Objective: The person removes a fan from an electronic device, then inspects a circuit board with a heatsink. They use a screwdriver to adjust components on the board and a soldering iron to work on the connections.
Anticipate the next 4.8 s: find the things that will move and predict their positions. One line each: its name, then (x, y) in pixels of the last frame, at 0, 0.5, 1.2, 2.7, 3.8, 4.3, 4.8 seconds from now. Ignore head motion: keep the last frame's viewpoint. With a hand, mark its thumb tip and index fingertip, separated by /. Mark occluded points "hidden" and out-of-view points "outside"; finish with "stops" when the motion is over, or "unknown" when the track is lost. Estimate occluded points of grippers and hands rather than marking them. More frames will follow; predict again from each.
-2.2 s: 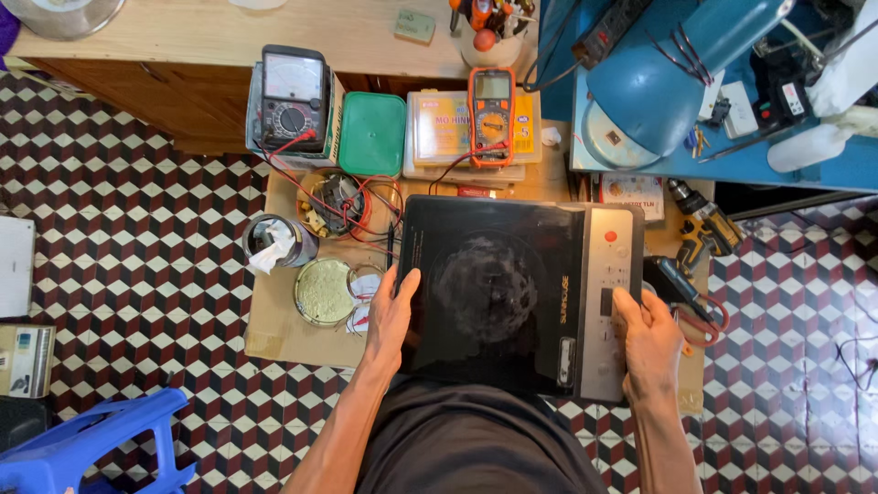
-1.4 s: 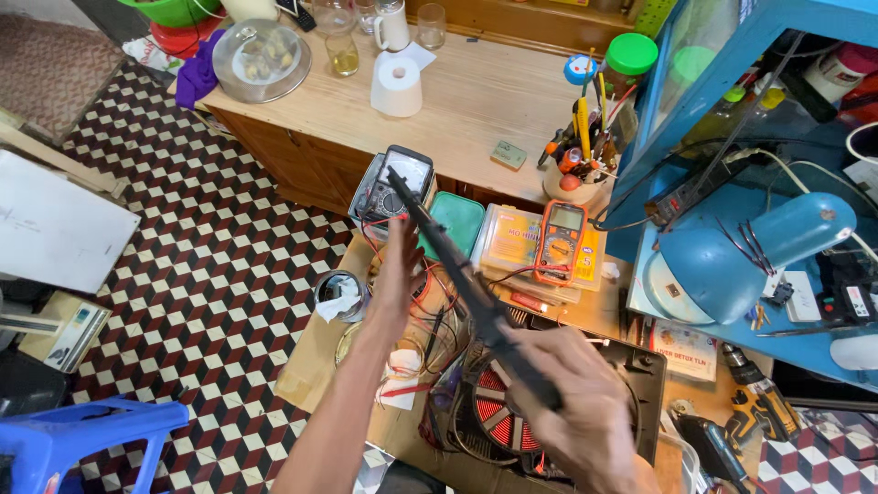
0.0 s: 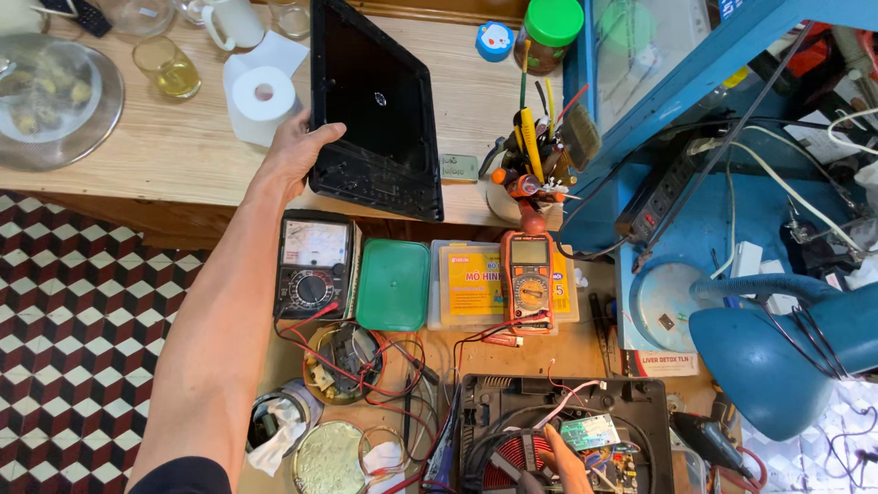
black cooktop top cover: (376, 110) (396, 138) (433, 198) stops
round copper induction coil: (519, 461) (519, 461) (519, 461) (496, 462) outside (419, 390) (354, 130)
black power cord: (576, 410) (576, 410) (576, 410) (576, 410) outside outside outside
left hand: (343, 128)/(340, 111) (343, 172)/(338, 163) (428, 225)/(425, 204) outside/(445, 482) outside (368, 439)/(374, 419) (352, 177)/(356, 165)
right hand: (524, 453)/(542, 410) (507, 431)/(522, 390) outside outside outside outside outside

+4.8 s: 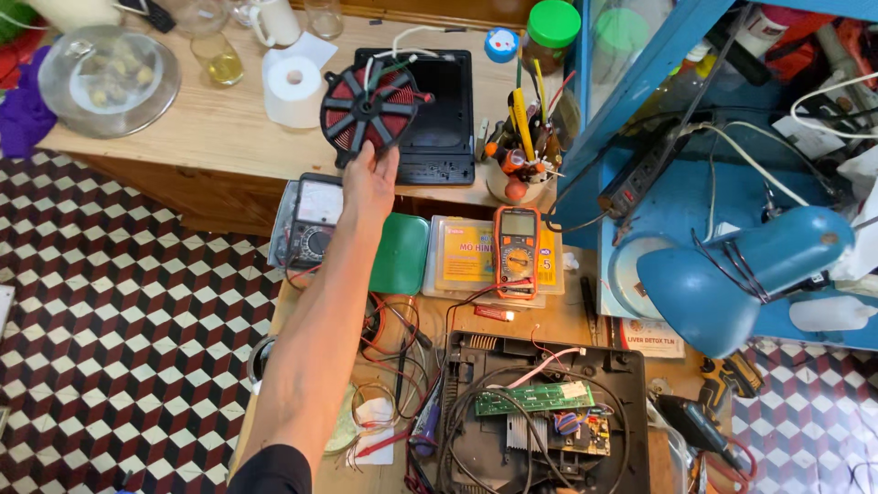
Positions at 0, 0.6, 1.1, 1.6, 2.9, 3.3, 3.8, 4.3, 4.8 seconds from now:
round copper induction coil: (368, 108) (370, 97) hidden hidden hidden hidden (386, 148) stops
long narrow display circuit board: (535, 398) (535, 398) (535, 398) (535, 398) (518, 392) (521, 385) (522, 383) (506, 430) (473, 399)
black power cord: (542, 446) (542, 446) (542, 446) (542, 479) outside outside (719, 477) (615, 405) (701, 444)
left hand: (365, 146)/(369, 138) (359, 113)/(359, 110) (438, 256)/(443, 250) (475, 400)/(482, 388) (489, 414)/(484, 382) (487, 400)/(495, 384) (491, 406)/(496, 395) (478, 469)/(491, 447) (453, 427)/(463, 409)
right hand: (536, 475)/(544, 460) outside outside outside/(581, 484) outside outside outside/(814, 487) (575, 458)/(584, 442) (745, 447)/(745, 455)

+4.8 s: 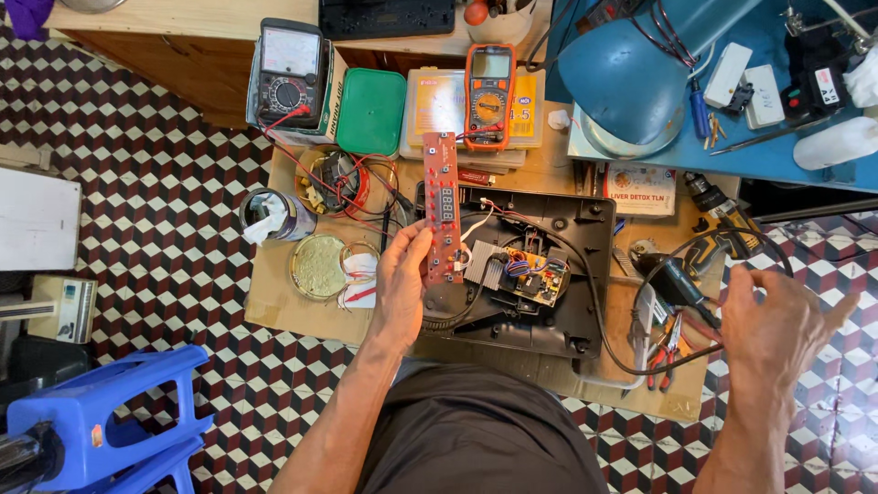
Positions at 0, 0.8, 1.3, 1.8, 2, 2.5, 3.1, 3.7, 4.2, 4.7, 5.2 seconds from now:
long narrow display circuit board: (442, 209) (407, 227) (355, 209) (389, 117) (404, 110) (395, 110) stops
main circuit board with heatsink: (517, 272) (517, 272) (517, 278) (508, 276) (498, 269) (505, 266) (504, 269) (522, 265) (523, 285) (525, 253) (525, 198)
black power cord: (700, 295) (667, 282) (667, 282) (667, 282) (667, 282) (667, 282) (667, 282) (463, 210) (453, 198) (669, 266) (669, 266)
left hand: (423, 232)/(437, 225) (387, 250)/(400, 241) (327, 224)/(342, 217) (351, 122)/(364, 122) (378, 105)/(388, 112) (457, 213)/(457, 200) (480, 266)/(480, 251) (489, 209)/(495, 184) (482, 195)/(481, 177) (511, 219)/(524, 227) (507, 184)/(514, 181)
right hand: (728, 266)/(731, 280) (506, 225)/(499, 231) (555, 287)/(573, 264) (526, 298)/(555, 255) (536, 302)/(566, 269) (542, 292)/(562, 281) (534, 288)/(539, 283) (563, 274)/(563, 262) (584, 247)/(566, 244) (573, 202)/(557, 202) (565, 198)/(545, 192)

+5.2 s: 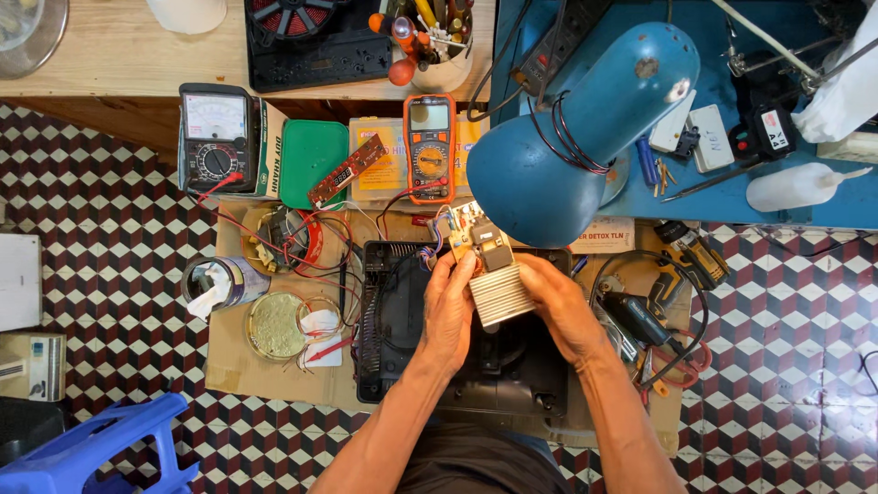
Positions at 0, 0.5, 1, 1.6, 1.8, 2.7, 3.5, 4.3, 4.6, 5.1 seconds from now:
main circuit board with heatsink: (488, 263) (498, 262) (489, 274) (491, 278) (491, 279) (501, 279) (500, 277) (499, 278) (496, 277) (453, 292)
left hand: (465, 259)/(474, 250) (476, 268)/(484, 255) (474, 256)/(482, 241) (475, 264)/(486, 252) (475, 264)/(487, 253) (476, 285)/(492, 249) (469, 280)/(482, 260) (469, 281)/(483, 259) (467, 280)/(479, 260) (445, 263)/(480, 245)
right hand: (528, 270)/(509, 256) (530, 288)/(522, 260) (519, 305)/(517, 275) (519, 307)/(515, 279) (520, 307)/(516, 280) (535, 300)/(523, 274) (532, 303)/(528, 271) (531, 305)/(530, 273) (524, 307)/(530, 272) (451, 361)/(464, 310)

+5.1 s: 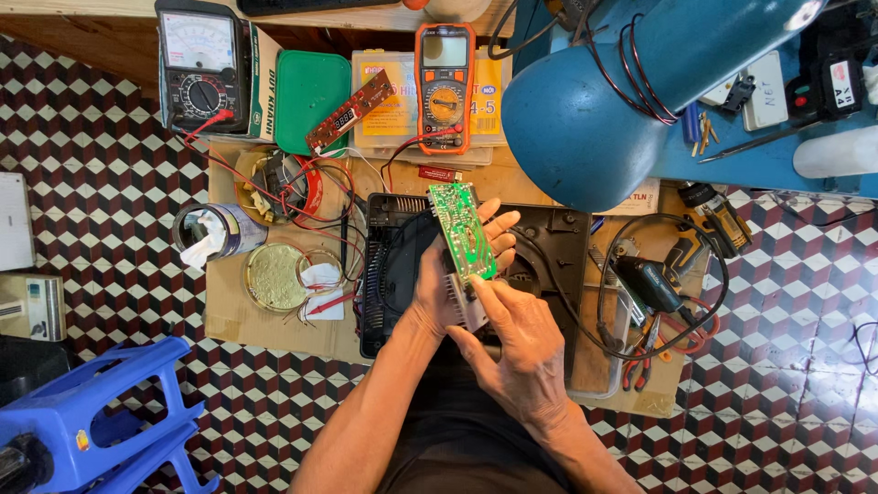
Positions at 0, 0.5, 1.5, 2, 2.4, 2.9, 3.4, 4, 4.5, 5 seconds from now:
main circuit board with heatsink: (464, 252) (465, 264) (470, 260) (469, 262) (467, 258) (468, 258) (468, 252) (482, 243) (492, 242) (499, 253)
left hand: (456, 221)/(495, 202) (458, 235)/(498, 215) (455, 233)/(498, 213) (462, 235)/(501, 217) (461, 240)/(503, 220) (463, 236)/(504, 220) (463, 223)/(504, 213) (473, 246)/(482, 227) (491, 257)/(485, 224) (495, 266)/(493, 232)
right hand: (461, 328)/(480, 275) (487, 260)/(488, 249) (486, 260)/(489, 252) (485, 264)/(481, 249) (490, 262)/(483, 243) (489, 270)/(476, 240) (503, 273)/(497, 264) (511, 276)/(511, 257) (518, 246)/(514, 237) (511, 251)/(511, 233)

